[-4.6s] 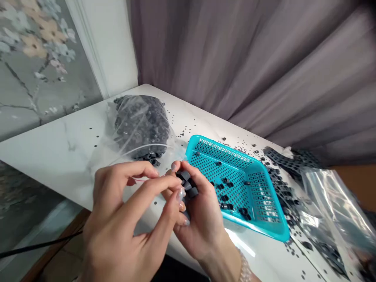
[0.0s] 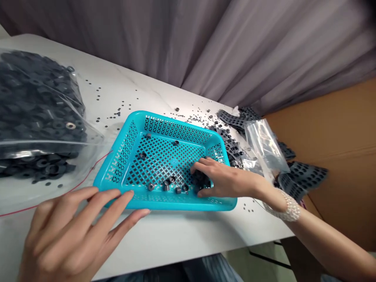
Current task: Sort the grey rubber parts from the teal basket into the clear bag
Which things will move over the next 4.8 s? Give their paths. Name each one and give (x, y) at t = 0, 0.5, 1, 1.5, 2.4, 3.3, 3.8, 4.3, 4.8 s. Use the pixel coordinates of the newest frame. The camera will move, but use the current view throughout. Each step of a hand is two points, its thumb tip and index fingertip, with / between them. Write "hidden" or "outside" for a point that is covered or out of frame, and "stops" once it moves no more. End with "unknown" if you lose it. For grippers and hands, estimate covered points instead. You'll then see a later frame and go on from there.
handful of grey rubber parts: (200, 179) (201, 161) (170, 147) (155, 149) (169, 158) (169, 161) (168, 163) (166, 162) (164, 163)
right hand: (199, 195)/(194, 176) (201, 165)/(195, 165) (180, 141)/(164, 143) (194, 173)/(192, 160) (191, 143)/(183, 138) (182, 157)/(181, 131) (192, 139)/(189, 136) (192, 140)/(192, 136) (198, 134)/(195, 137)

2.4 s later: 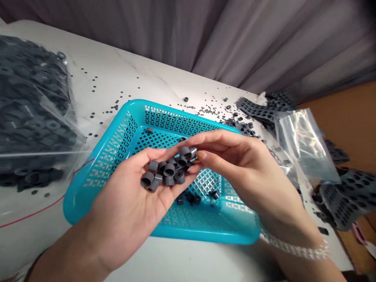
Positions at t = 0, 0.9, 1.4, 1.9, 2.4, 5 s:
handful of grey rubber parts: (168, 170) (169, 173) (166, 176) (164, 175) (162, 176) (156, 171)
left hand: (163, 151)/(172, 138) (168, 152)/(179, 141) (163, 154)/(176, 142) (158, 150)/(171, 141) (160, 147)/(174, 143) (148, 147)/(167, 142)
right hand: (198, 151)/(187, 144) (186, 171)/(186, 132) (201, 145)/(196, 140) (201, 148)/(201, 140) (210, 138)/(205, 142) (211, 149)/(218, 141)

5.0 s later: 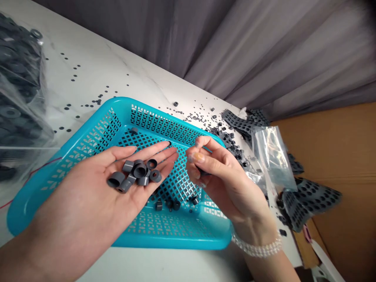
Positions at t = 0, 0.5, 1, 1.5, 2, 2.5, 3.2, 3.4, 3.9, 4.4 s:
handful of grey rubber parts: (136, 174) (142, 174) (148, 173) (148, 176) (149, 179) (150, 183) (158, 184) (161, 183) (163, 180) (157, 178)
left hand: (130, 148)/(152, 145) (137, 146)/(161, 142) (148, 149)/(171, 144) (148, 150)/(165, 146) (152, 151)/(166, 147) (153, 156)/(172, 146) (169, 162)/(184, 144) (168, 163)/(182, 153) (159, 155)/(184, 150) (152, 155)/(173, 147)
right hand: (193, 156)/(200, 149) (158, 189)/(166, 156) (182, 157)/(172, 156) (185, 167)/(174, 156) (157, 205)/(165, 155) (161, 192)/(159, 173) (180, 165)/(173, 168) (184, 161)/(177, 167) (187, 160)/(181, 165) (148, 197)/(161, 165)

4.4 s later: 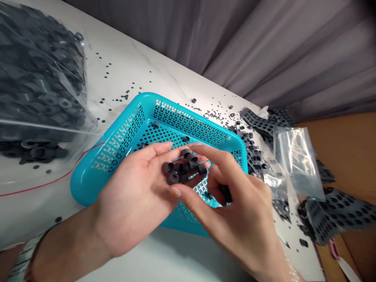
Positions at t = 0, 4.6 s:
left hand: (178, 146)/(197, 140) (179, 149)/(181, 138)
right hand: (176, 183)/(188, 156) (191, 162)/(182, 164)

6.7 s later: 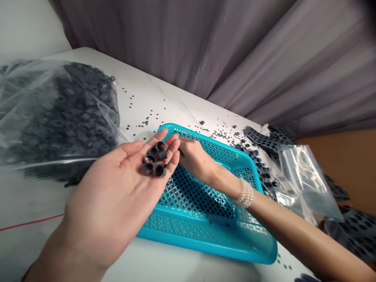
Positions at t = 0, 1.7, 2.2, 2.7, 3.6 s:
handful of grey rubber parts: (154, 160) (188, 187) (186, 187) (186, 191) (187, 191)
left hand: (143, 149)/(156, 131) (165, 176)/(204, 175) (131, 170)/(169, 150) (146, 166)/(180, 151) (179, 168)/(202, 148)
right hand: (179, 151)/(173, 156) (214, 184)/(207, 171) (222, 171)/(214, 166) (214, 179)/(208, 171) (204, 191)/(204, 177)

